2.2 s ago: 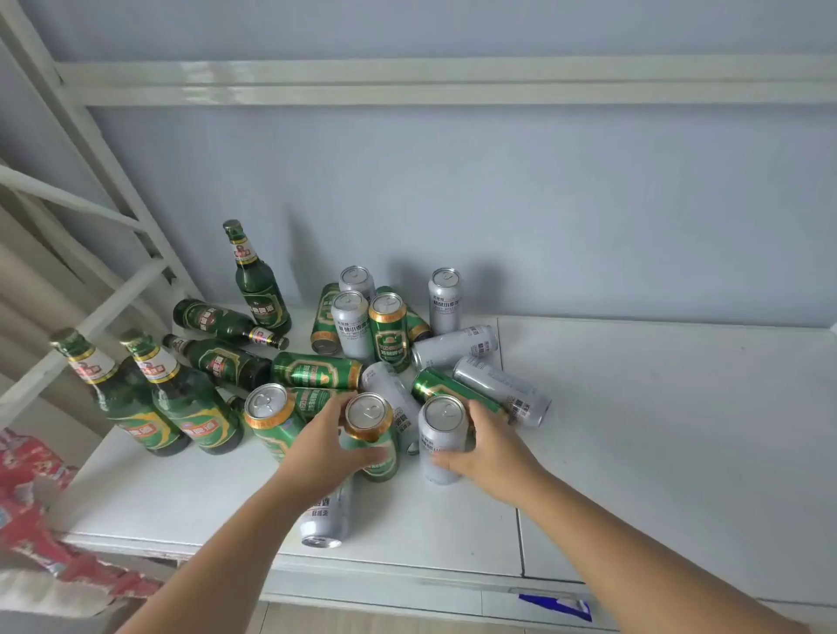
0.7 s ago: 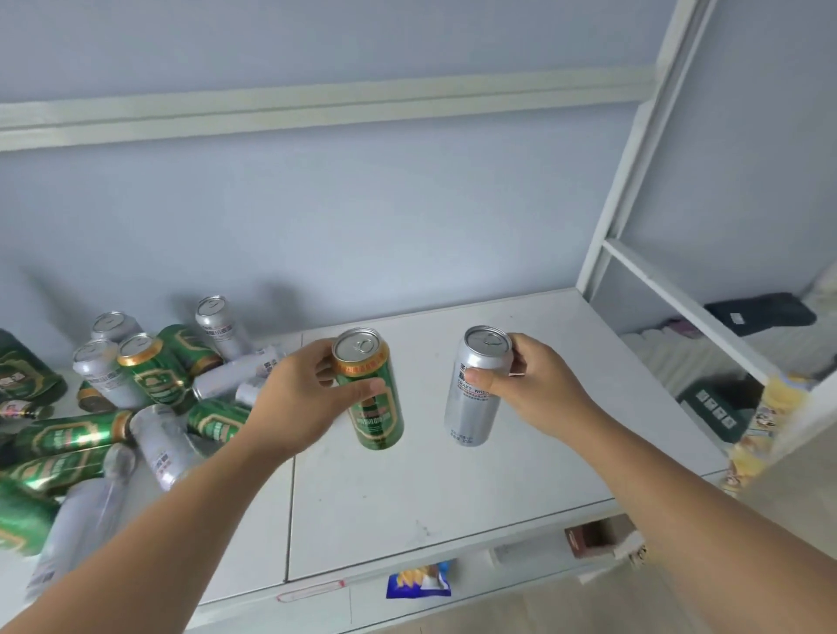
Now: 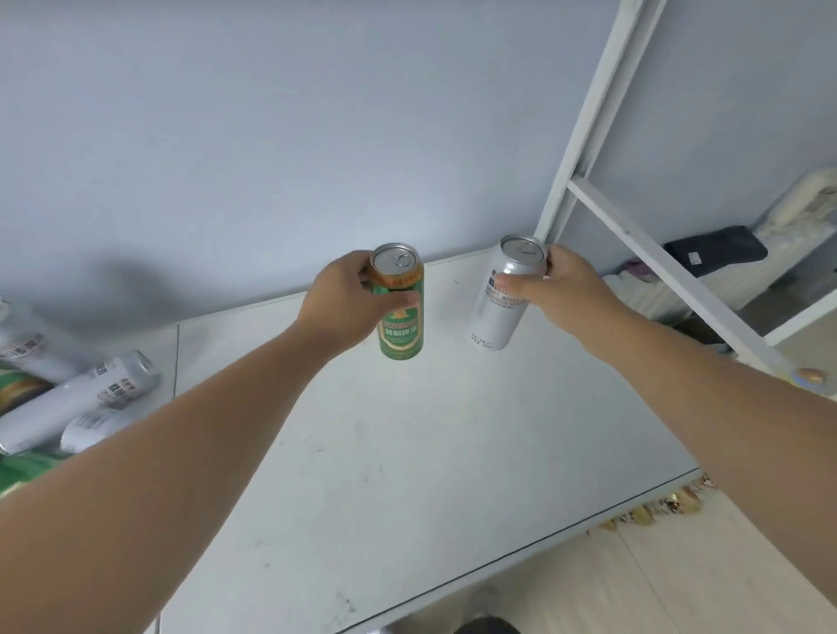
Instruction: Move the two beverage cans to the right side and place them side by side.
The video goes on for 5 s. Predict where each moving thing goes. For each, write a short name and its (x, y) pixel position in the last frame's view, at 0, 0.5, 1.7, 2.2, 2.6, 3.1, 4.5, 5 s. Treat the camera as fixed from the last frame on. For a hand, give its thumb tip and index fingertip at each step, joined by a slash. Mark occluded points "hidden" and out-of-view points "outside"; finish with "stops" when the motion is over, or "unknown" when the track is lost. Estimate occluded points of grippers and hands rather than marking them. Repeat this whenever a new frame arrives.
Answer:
green beer can with gold rim: (399, 302) (436, 252) (443, 245) stops
silver beer can: (506, 293) (503, 248) (494, 231) stops
green beer can with gold rim: (24, 471) (24, 471) (24, 471) (24, 471) (24, 471) (96, 495) (242, 355) (419, 307)
silver beer can: (98, 429) (98, 429) (98, 429) (98, 429) (98, 429) (129, 442) (345, 310) (507, 272)
left hand: (415, 296)/(397, 272) (456, 249)/(436, 223) (412, 218)/(373, 207) (230, 331)/(188, 315) outside (61, 517)/(83, 448) (254, 377)/(218, 351) (439, 316)/(403, 298)
right hand: (492, 277)/(507, 261) (500, 241)/(502, 226) (489, 160)/(491, 150) (318, 254)/(319, 226) (183, 390)/(201, 353) (156, 494)/(188, 437) (330, 310)/(340, 277) (507, 270)/(510, 244)

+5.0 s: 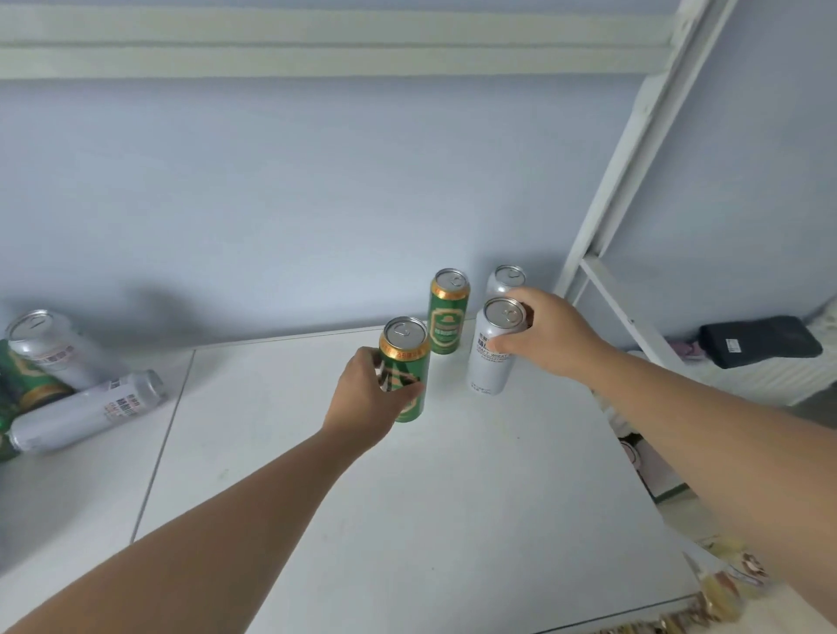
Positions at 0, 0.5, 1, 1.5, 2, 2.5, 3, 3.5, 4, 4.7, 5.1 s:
green beer can with gold rim: (405, 369) (459, 355) stops
silver beer can: (496, 346) (518, 344) stops
silver beer can: (88, 412) (88, 412) (88, 412) (88, 412) (88, 412) (88, 412) (88, 412) (88, 412) (111, 408) (82, 412) (70, 412)
left hand: (419, 382)/(388, 359) (474, 367)/(444, 349) (478, 366)/(446, 347) (468, 364)/(423, 327) (355, 364)/(323, 329) (127, 440)/(112, 406) outside outside outside outside outside
right hand: (491, 347)/(498, 321) (517, 345)/(516, 309) (523, 347)/(510, 305) (507, 304)/(520, 273) (390, 315)/(405, 274) (208, 389)/(234, 342) (90, 446)/(124, 392) (92, 436)/(114, 405) (138, 412)/(152, 361) (88, 425)/(111, 386) (44, 427)/(58, 383)

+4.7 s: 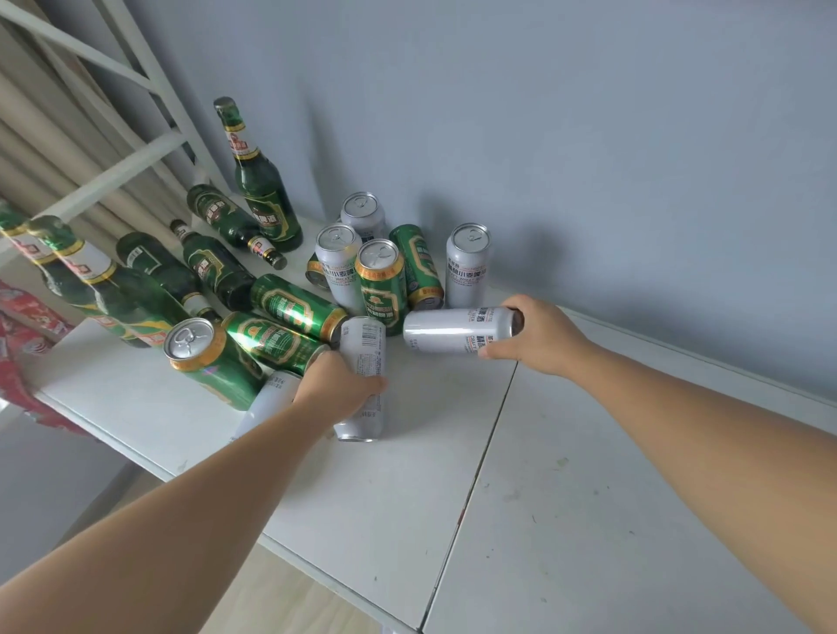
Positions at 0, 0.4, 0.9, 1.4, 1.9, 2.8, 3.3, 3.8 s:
silver beer can: (361, 378) (368, 397) (404, 419) (463, 408) (665, 481) outside outside outside
silver beer can: (460, 331) (482, 339) (509, 377) (572, 408) (793, 533) outside outside outside
left hand: (385, 380)/(347, 373) (391, 397)/(361, 394) (416, 443)/(394, 429) (478, 414)/(464, 348) (709, 519)/(729, 424) outside outside outside
right hand: (480, 354)/(497, 321) (478, 352)/(495, 313) (494, 390)/(514, 343) (565, 423)/(602, 371) (802, 555)/outside outside outside outside

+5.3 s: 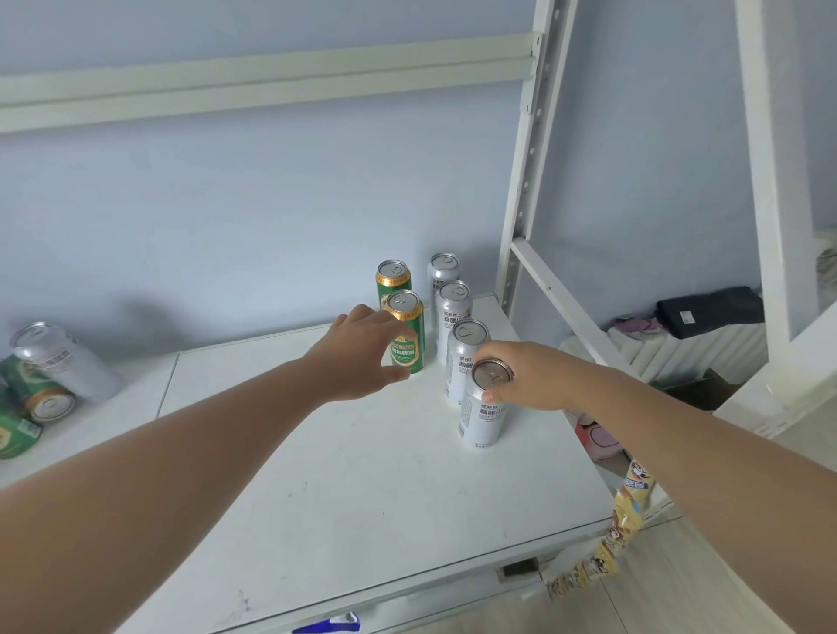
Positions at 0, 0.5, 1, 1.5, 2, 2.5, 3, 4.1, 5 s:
green beer can with gold rim: outside outside outside outside outside outside outside outside (195, 491)
green beer can with gold rim: outside outside outside outside outside outside outside outside (323, 480)
left hand: (409, 367)/(415, 330) (393, 375)/(395, 335) (173, 454)/(174, 402) outside outside outside outside outside (200, 487)/(191, 440)
right hand: (484, 394)/(473, 364) (458, 366)/(472, 324) (255, 415)/(278, 354) (57, 527)/(98, 456) (23, 472)/(61, 431) outside outside outside (300, 477)/(341, 442)

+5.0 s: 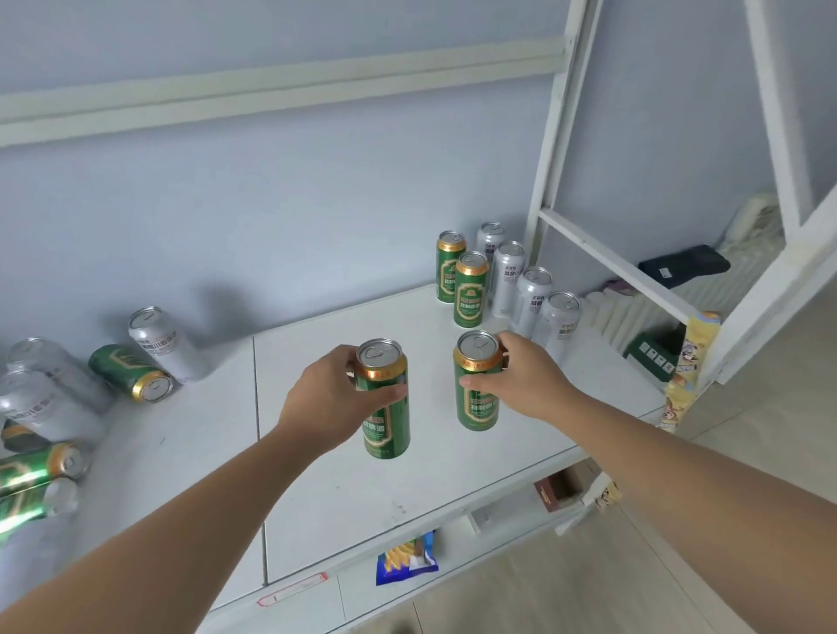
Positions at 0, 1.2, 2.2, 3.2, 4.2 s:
green beer can with gold rim: (383, 399) (451, 359) (509, 342) stops
green beer can with gold rim: (477, 380) (490, 319) (488, 312) stops
left hand: (403, 385)/(371, 361) (480, 341)/(445, 327) (543, 327)/(503, 318) (490, 334)/(445, 304) (156, 509)/(123, 489)
right hand: (460, 379)/(480, 354) (485, 314)/(507, 293) (531, 248)/(534, 237) (488, 272)/(486, 252) (226, 451)/(238, 414)

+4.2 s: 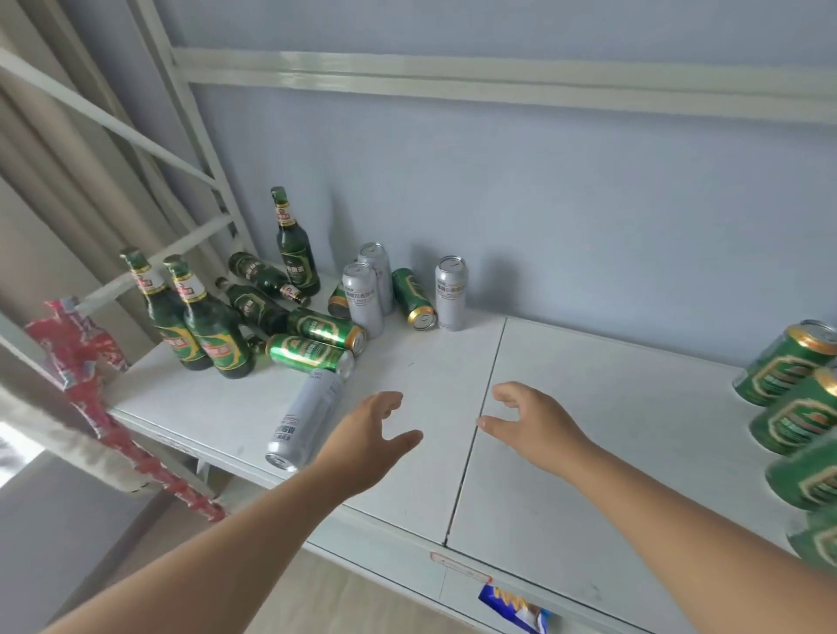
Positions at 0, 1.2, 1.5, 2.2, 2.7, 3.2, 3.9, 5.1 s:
silver beer can: (364, 298) (364, 298) (361, 296) (368, 289) (445, 283) (574, 337) (689, 375) (732, 349)
silver beer can: (451, 292) (451, 292) (452, 290) (469, 300) (525, 315) (650, 399) (723, 447) (727, 411)
left hand: (417, 430)/(399, 395) (373, 300)/(347, 280) (370, 292)/(348, 273) (375, 275)/(362, 267) (454, 269)/(445, 256) (600, 327)/(591, 300) (725, 368)/(698, 344) (763, 335)/(712, 312)
right hand: (479, 419)/(494, 390) (451, 320)/(471, 311) (430, 284)/(460, 273) (450, 284)/(468, 281) (504, 296)/(528, 290) (634, 376)/(667, 372) (727, 432)/(751, 421) (719, 389)/(750, 385)

